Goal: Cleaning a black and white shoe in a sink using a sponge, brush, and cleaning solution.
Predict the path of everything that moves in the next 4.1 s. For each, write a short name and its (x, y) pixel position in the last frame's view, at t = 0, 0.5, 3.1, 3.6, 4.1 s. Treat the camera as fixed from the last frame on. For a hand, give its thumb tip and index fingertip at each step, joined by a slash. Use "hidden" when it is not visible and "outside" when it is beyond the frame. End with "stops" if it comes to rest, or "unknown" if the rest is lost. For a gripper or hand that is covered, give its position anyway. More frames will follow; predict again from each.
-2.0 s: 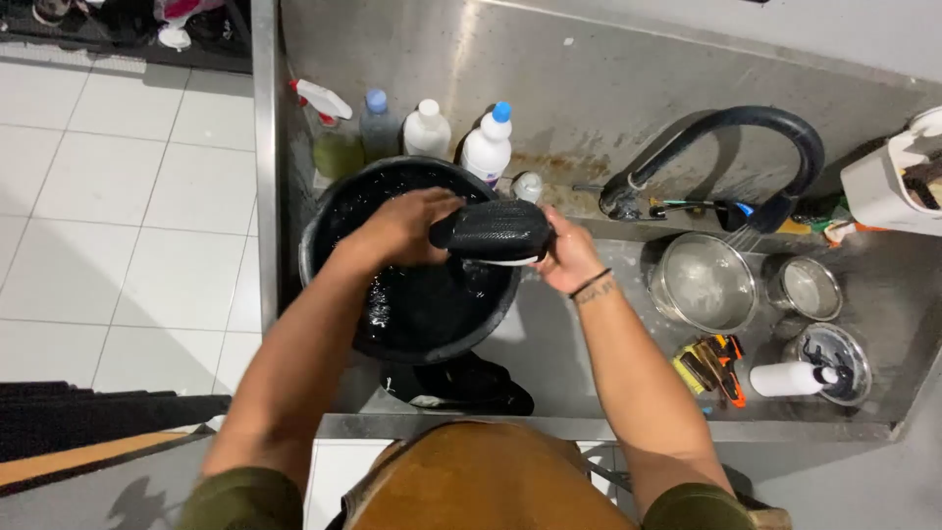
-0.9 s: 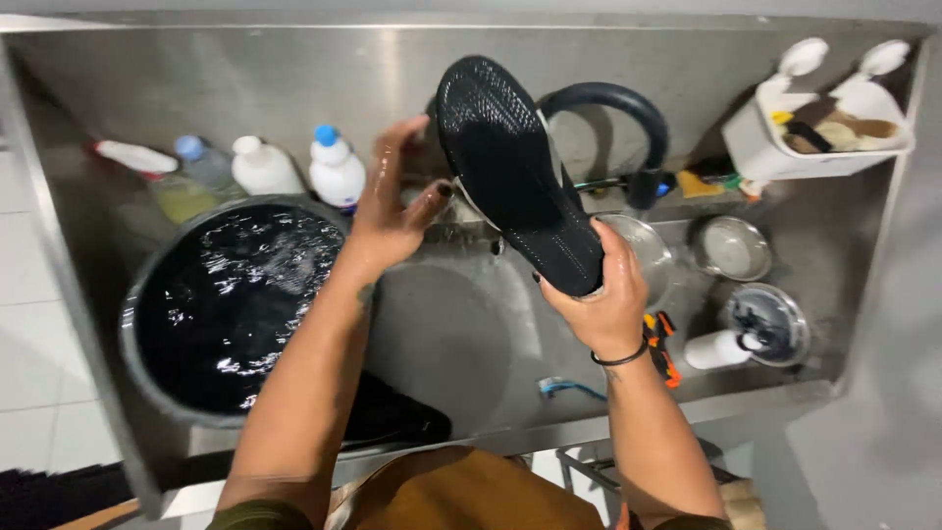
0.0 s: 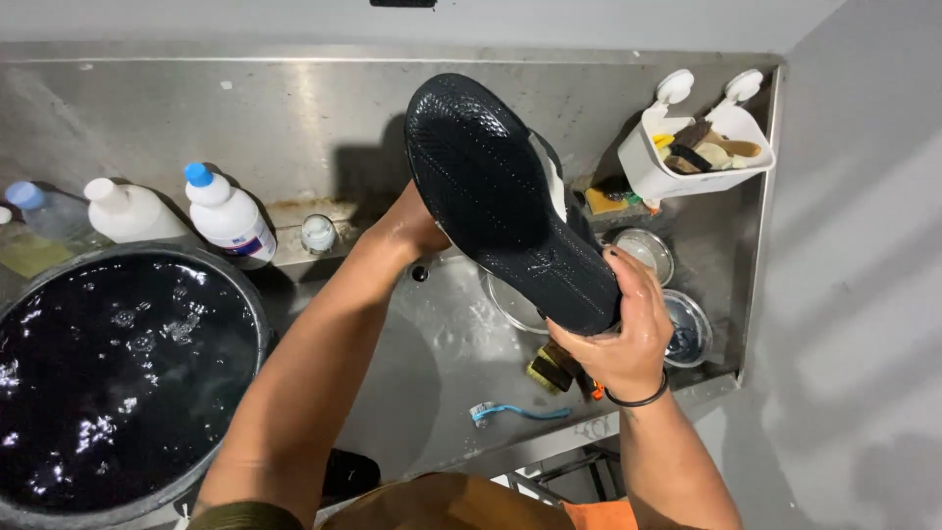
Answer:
black sneaker with white stripe: (508, 203) (492, 226) hidden hidden hidden
left hand: (479, 195)/(473, 151) (450, 226)/(442, 211) unknown
right hand: (549, 304)/(610, 251) (526, 308)/(561, 244) unknown

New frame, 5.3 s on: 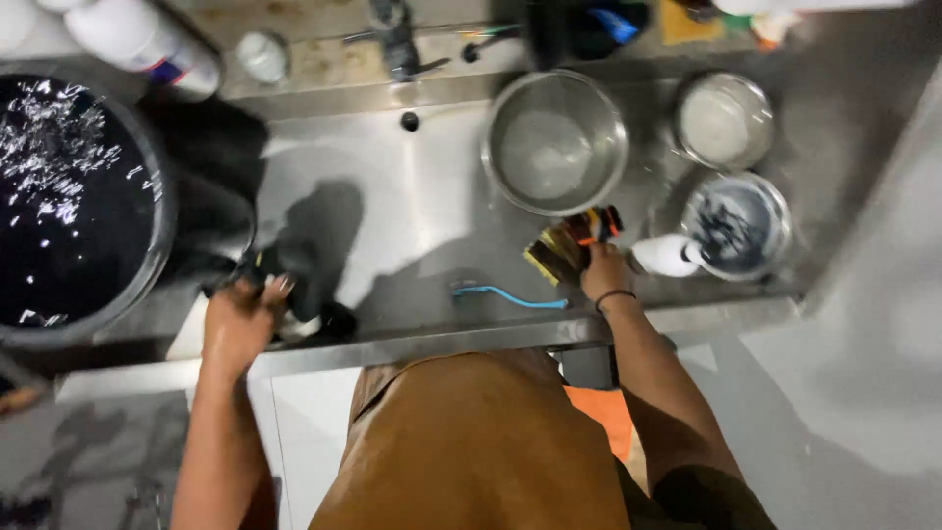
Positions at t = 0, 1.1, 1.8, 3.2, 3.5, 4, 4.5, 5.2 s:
black sneaker with white stripe: (283, 287) (372, 202) (370, 214) (360, 219) (360, 219) (366, 217) (364, 206) (361, 210)
orange-headed scrub brush: (595, 228) (540, 150) (417, 201) (422, 209) (461, 222) (426, 228) (401, 222) (438, 226)
left hand: (284, 290)/(282, 300) (340, 222)/(357, 236) (348, 236)/(352, 208) (346, 246)/(333, 219) (333, 244)/(324, 215) (339, 245)/(339, 219) (343, 234)/(348, 218) (339, 226)/(344, 208)
right hand: (590, 271)/(593, 252) (551, 161)/(560, 167) (425, 215)/(434, 211) (430, 225)/(441, 223) (463, 232)/(470, 237) (433, 244)/(440, 243) (412, 240)/(421, 242) (442, 239)/(453, 244)

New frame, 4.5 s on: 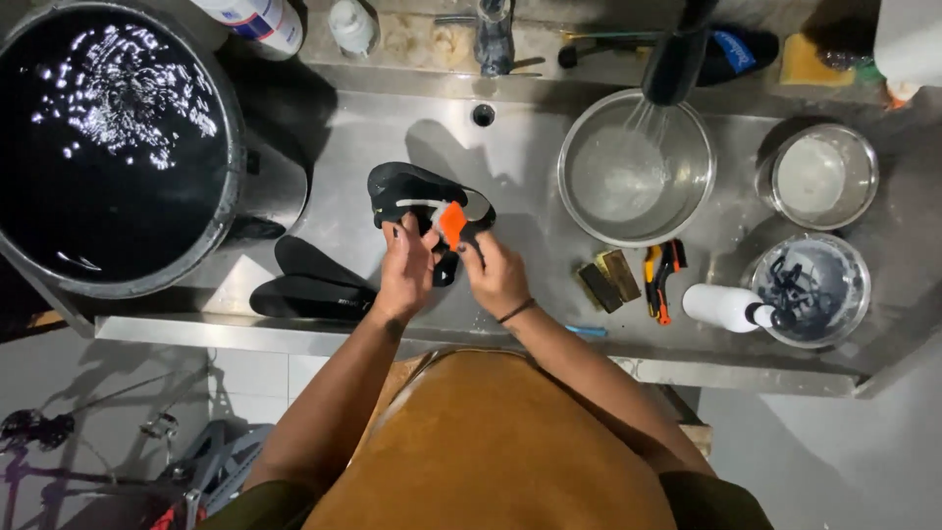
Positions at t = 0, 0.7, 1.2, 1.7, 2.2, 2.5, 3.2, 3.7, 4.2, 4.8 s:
black sneaker with white stripe: (424, 206) (427, 218) (416, 222) (420, 214) (426, 221) (424, 220) (422, 232) (426, 250) (424, 252) (413, 257)
orange-headed scrub brush: (456, 227) (492, 235) (622, 172) (492, 230) (516, 237) (491, 231) (482, 223) (517, 243) (579, 178) (482, 234)
left hand: (398, 232)/(405, 215) (401, 231)/(409, 213) (402, 248)/(383, 227) (425, 222)/(433, 240) (425, 229)/(432, 246) (422, 231)/(435, 256) (431, 238)/(439, 270) (426, 255)/(423, 279) (419, 250)/(422, 280) (422, 256)/(439, 280)
right hand: (465, 248)/(473, 251) (493, 250)/(503, 255) (615, 199)/(625, 209) (500, 245)/(511, 247) (518, 250)/(527, 255) (497, 250)/(507, 252) (487, 238)/(497, 245) (521, 245)/(531, 259) (573, 204)/(580, 216) (489, 247)/(497, 260)

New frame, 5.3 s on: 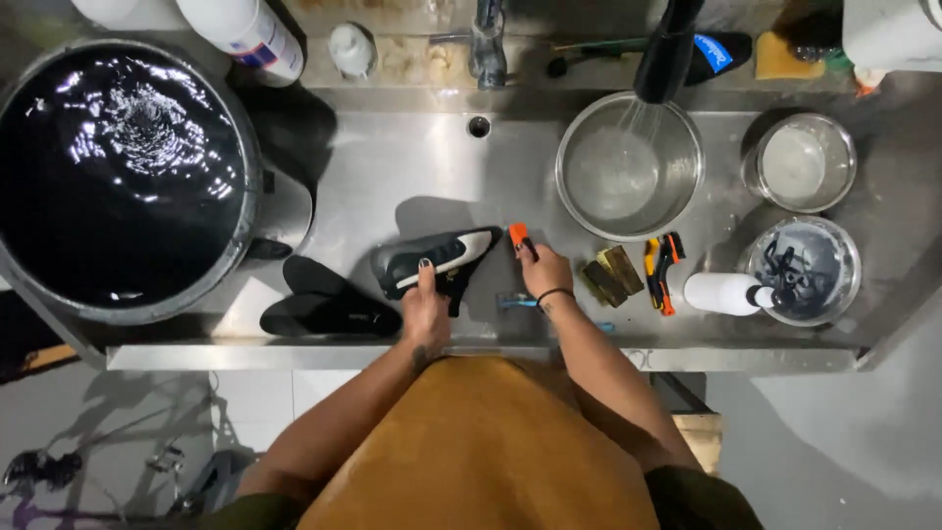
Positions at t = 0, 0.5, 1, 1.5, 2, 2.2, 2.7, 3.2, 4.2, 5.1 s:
black sneaker with white stripe: (434, 261) (423, 259) (425, 253) (427, 254) (425, 255) (426, 257) (433, 247) (430, 250) (427, 228) (411, 237)
orange-headed scrub brush: (521, 238) (591, 182) (457, 225) (495, 221) (478, 215) (494, 221) (548, 167) (477, 223) (536, 173) (543, 208)
left hand: (424, 258)/(447, 273) (402, 260)/(426, 267) (408, 251)/(434, 254) (412, 256)/(434, 260) (418, 259)/(441, 262) (417, 258)/(442, 260) (425, 247)/(439, 262) (425, 250)/(442, 268) (460, 281)/(446, 277) (415, 266)/(419, 266)
right hand: (518, 243)/(521, 254) (592, 194)/(597, 211) (470, 236)/(484, 241) (494, 231)/(507, 246) (477, 235)/(486, 248) (500, 235)/(510, 243) (550, 192)/(558, 202) (485, 237)/(496, 243) (543, 199)/(555, 206) (554, 222)/(562, 232)

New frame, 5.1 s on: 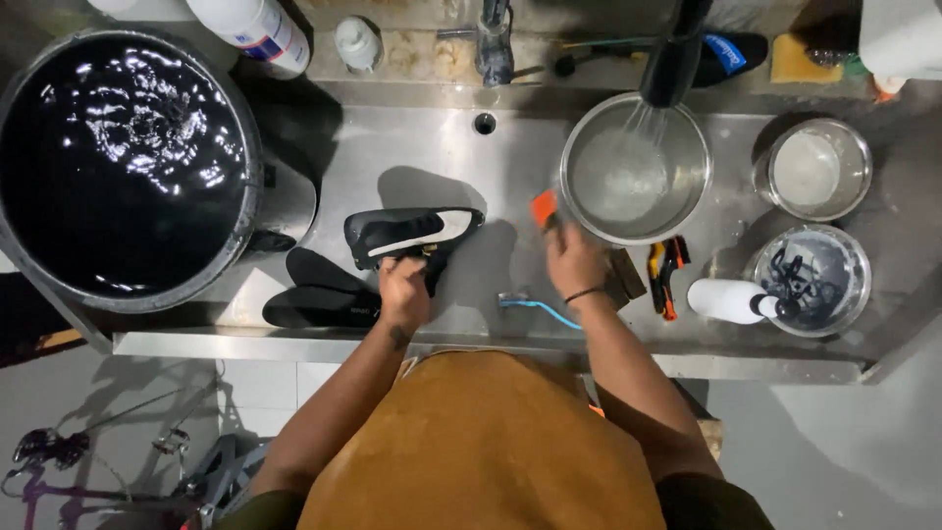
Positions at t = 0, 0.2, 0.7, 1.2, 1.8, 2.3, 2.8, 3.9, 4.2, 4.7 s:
black sneaker with white stripe: (412, 236) (418, 241) (421, 254) (423, 253) (409, 221) (405, 237) (446, 233) (443, 246) (438, 249) (432, 241)
orange-headed scrub brush: (546, 212) (618, 179) (487, 225) (503, 219) (610, 189) (487, 184) (545, 134) (488, 192) (474, 195) (478, 188)
left hand: (415, 264)/(419, 264) (397, 239)/(404, 247) (417, 240)/(427, 258) (418, 233)/(424, 261) (385, 230)/(404, 226) (384, 226)/(412, 241) (410, 249)/(436, 236) (412, 252)/(416, 250) (413, 245)/(412, 251) (397, 238)/(402, 248)
right hand: (556, 227)/(564, 237) (613, 190)/(624, 203) (496, 237)/(507, 241) (500, 224)/(510, 234) (613, 189)/(627, 208) (492, 207)/(514, 209) (547, 159)/(535, 177) (489, 206)/(498, 210) (476, 200)/(498, 216) (480, 196)/(498, 208)

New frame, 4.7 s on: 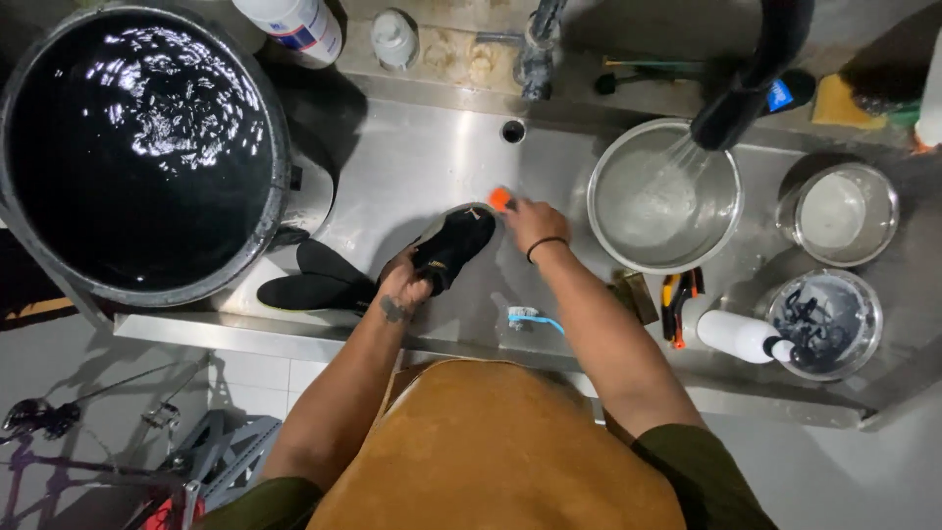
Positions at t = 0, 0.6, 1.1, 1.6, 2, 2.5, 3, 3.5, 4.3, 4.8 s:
black sneaker with white stripe: (447, 247) (443, 251) (434, 258) (442, 254) (438, 252) (473, 270) (477, 264) (471, 259) (477, 248) (477, 258)
orange-headed scrub brush: (503, 202) (530, 206) (462, 225) (484, 191) (609, 180) (527, 203) (508, 234) (503, 278) (501, 262) (497, 220)
left hand: (413, 242)/(416, 252) (450, 268)/(409, 258) (450, 282)/(420, 275) (450, 279)/(429, 281) (425, 301)/(405, 279) (453, 280)/(456, 280) (463, 266)/(467, 279) (455, 261)/(461, 270) (462, 262)/(467, 269) (464, 272)/(469, 275)
right hand: (505, 211)/(521, 223) (534, 221)/(543, 231) (475, 224)/(495, 233) (479, 207)/(492, 210) (608, 203)/(620, 216) (534, 221)/(541, 233) (514, 250)/(526, 260) (517, 286)/(528, 291) (507, 271)/(528, 281) (503, 241)/(517, 247)

